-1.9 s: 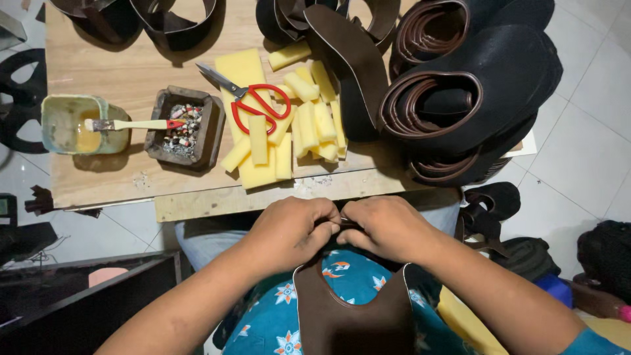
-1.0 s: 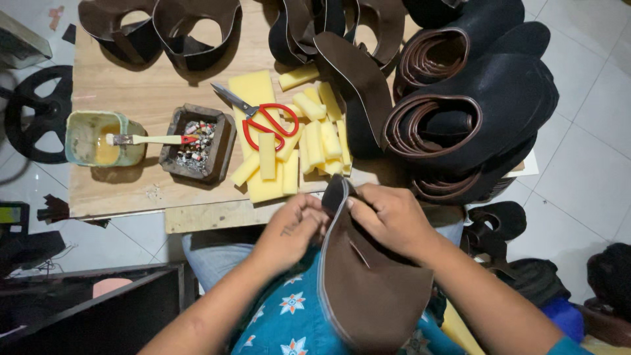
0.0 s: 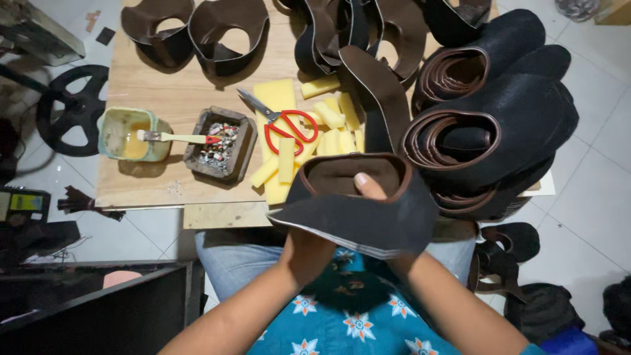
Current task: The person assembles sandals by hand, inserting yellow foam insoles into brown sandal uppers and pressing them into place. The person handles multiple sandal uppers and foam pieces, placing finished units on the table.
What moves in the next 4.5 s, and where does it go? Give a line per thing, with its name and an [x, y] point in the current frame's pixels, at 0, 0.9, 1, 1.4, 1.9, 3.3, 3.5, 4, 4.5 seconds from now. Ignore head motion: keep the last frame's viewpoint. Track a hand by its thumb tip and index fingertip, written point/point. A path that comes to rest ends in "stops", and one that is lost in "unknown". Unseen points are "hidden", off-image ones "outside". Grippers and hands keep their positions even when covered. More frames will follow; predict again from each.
brown and black sandal upper: [355, 205] [351, 141] [386, 151] [396, 162] [369, 147] [321, 271] [321, 274] [339, 283] [335, 282]
left hand: [358, 229]/[360, 208] [331, 191]/[336, 180] [332, 199]/[339, 179] [325, 196]/[312, 157] [332, 197]/[325, 184] [319, 201]/[325, 208] [319, 199]/[326, 206] [326, 211]/[326, 207] [325, 213]/[323, 208]
right hand: [372, 183]/[370, 175] [353, 178]/[357, 162] [352, 179]/[354, 168] [351, 182]/[348, 170] [363, 170]/[352, 170] [329, 220]/[339, 219] [335, 218]/[336, 217] [338, 220]/[346, 214] [338, 215]/[340, 199]

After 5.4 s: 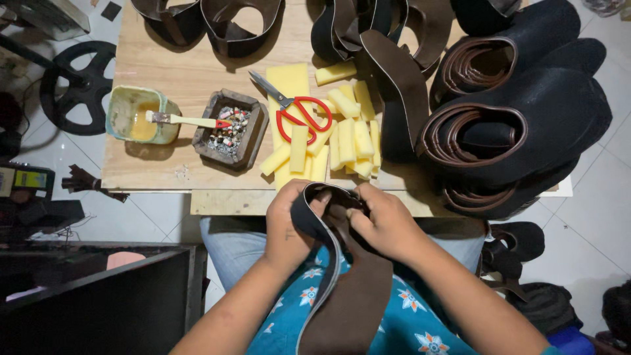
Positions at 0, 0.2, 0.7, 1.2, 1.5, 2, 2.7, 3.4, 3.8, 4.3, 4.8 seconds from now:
brown and black sandal upper: [347, 271] [321, 270] [326, 274] [325, 263] [320, 264] [324, 273] [329, 279] [323, 276] [322, 273] [347, 203] [384, 237]
left hand: [326, 196]/[321, 193] [323, 198]/[322, 192] [329, 203]/[329, 211] [319, 203]/[328, 195] [328, 200]/[333, 195] [316, 198]/[319, 191] [337, 210]/[334, 201] [328, 205]/[324, 194] [321, 198]/[325, 186] [312, 185]/[345, 166] [362, 246]/[362, 225]
right hand: [351, 214]/[359, 204] [345, 228]/[346, 211] [341, 217]/[347, 215] [339, 209]/[343, 198] [339, 205]/[342, 194] [367, 187]/[359, 183] [346, 214]/[348, 203] [348, 224]/[344, 221] [357, 204]/[362, 210] [388, 168]/[404, 148] [387, 219]/[379, 194]

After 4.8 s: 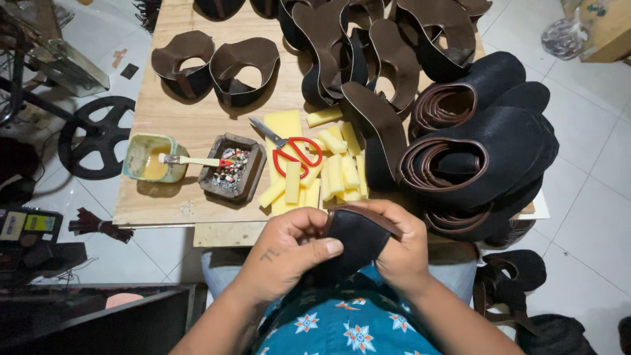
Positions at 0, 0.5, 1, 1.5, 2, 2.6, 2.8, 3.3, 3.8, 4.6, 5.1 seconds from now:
brown and black sandal upper: [355, 242] [350, 260] [343, 201] [356, 190] [353, 203] [339, 207] [342, 205] [357, 190] [345, 146] [227, 152] [145, 120]
left hand: [337, 248]/[337, 232] [320, 286]/[330, 272] [336, 287]/[337, 266] [355, 283]/[352, 268] [346, 268]/[340, 257] [311, 216]/[313, 217] [316, 211]/[319, 214] [331, 242]/[333, 227] [319, 239]/[285, 185] [210, 198]/[217, 210] [150, 177]/[150, 168]
right hand: [358, 228]/[351, 208] [336, 280]/[343, 247] [403, 229]/[389, 209] [366, 273]/[362, 255] [374, 237]/[360, 227] [372, 217]/[346, 205] [339, 236]/[334, 216] [385, 214]/[362, 194] [325, 254]/[314, 240] [336, 225]/[340, 224] [328, 222]/[334, 221]

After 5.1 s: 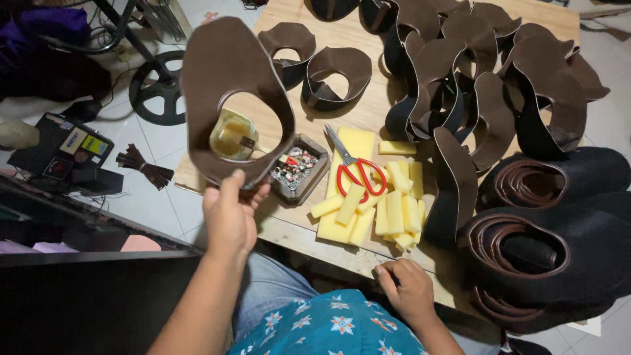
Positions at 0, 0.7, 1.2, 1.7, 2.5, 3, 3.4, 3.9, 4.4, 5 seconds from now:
brown and black sandal upper: [235, 104] [328, 150] [326, 131] [252, 77] [245, 105] stops
brown and black sandal upper: [331, 9] [331, 9] [331, 9] [331, 9] [331, 9] outside outside [306, 230] [297, 249] [296, 256]
yellow foam strip: [349, 204] [349, 204] [349, 204] [349, 204] [349, 204] [349, 204] [349, 204] [349, 204] [349, 204] [371, 202]
left hand: [240, 174]/[241, 164] [316, 226]/[301, 199] [271, 193]/[269, 192] [276, 187]/[271, 191] [282, 178]/[277, 180] [268, 170]/[263, 173] [279, 196]/[273, 199] [211, 214]/[230, 214] [337, 275]/[329, 263] [329, 260]/[324, 240]
right hand: [380, 270]/[385, 271] [367, 275]/[376, 248] [350, 198]/[352, 183] [263, 95]/[266, 87] [310, 25]/[314, 11] [308, 0]/outside [321, 11]/outside [379, 284]/[376, 279] [361, 292]/[358, 277] [353, 216]/[360, 208]

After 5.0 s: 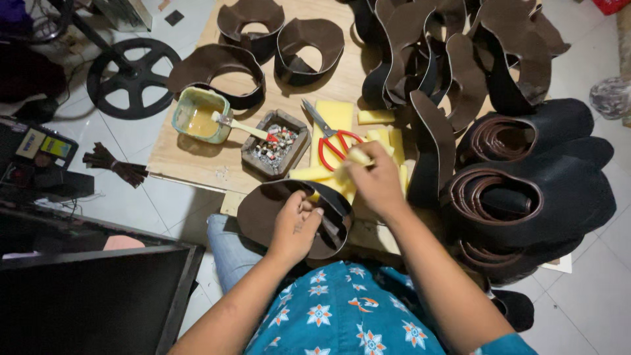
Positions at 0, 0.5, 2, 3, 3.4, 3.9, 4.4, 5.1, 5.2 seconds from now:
brown and black sandal upper: [291, 219] [298, 214] [307, 207] [314, 211] [311, 220] [311, 224] [310, 223] [315, 227] [314, 220]
yellow foam strip: [359, 157] [357, 209] [360, 198] [363, 216] [360, 219] hidden hidden hidden hidden
left hand: [325, 208]/[317, 190] [337, 206]/[323, 204] [354, 196]/[346, 185] [352, 210]/[351, 189] [348, 211]/[341, 200] [352, 214]/[345, 226] [349, 215]/[342, 223] [347, 206]/[355, 206] [351, 197]/[361, 198]
right hand: [344, 159]/[350, 150] [353, 216]/[358, 209] [359, 194]/[369, 187] [365, 198]/[374, 184] [358, 205]/[375, 192] [361, 222]/[371, 215] [361, 217]/[368, 216] [360, 218]/[364, 195] [367, 230]/[369, 193]

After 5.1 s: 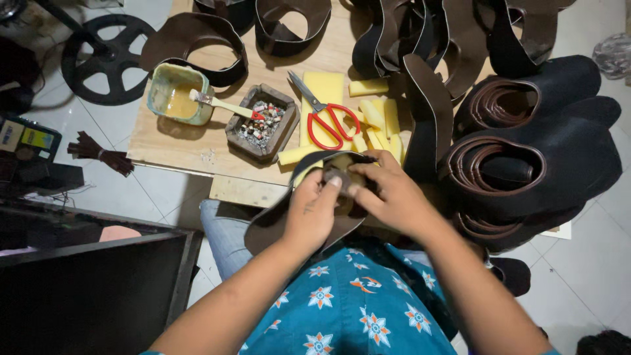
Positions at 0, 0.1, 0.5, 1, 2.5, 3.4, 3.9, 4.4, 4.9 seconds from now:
brown and black sandal upper: [308, 205] [306, 198] [344, 238] [331, 251] [332, 245] [335, 244] [335, 244] [337, 243] [340, 240]
left hand: [338, 181]/[348, 181] [341, 171]/[353, 171] [369, 152]/[356, 128] [338, 202]/[332, 197] [350, 214]/[340, 196] [344, 198]/[344, 195] [344, 196]/[351, 192] [340, 197]/[348, 193] [348, 192]/[348, 188]
right hand: [353, 193]/[355, 168] [360, 205]/[360, 166] [398, 186]/[378, 168] [366, 218]/[357, 205] [357, 206]/[367, 198] [372, 212]/[368, 198] [369, 213]/[373, 204] [372, 215]/[383, 190] [374, 214]/[378, 205]

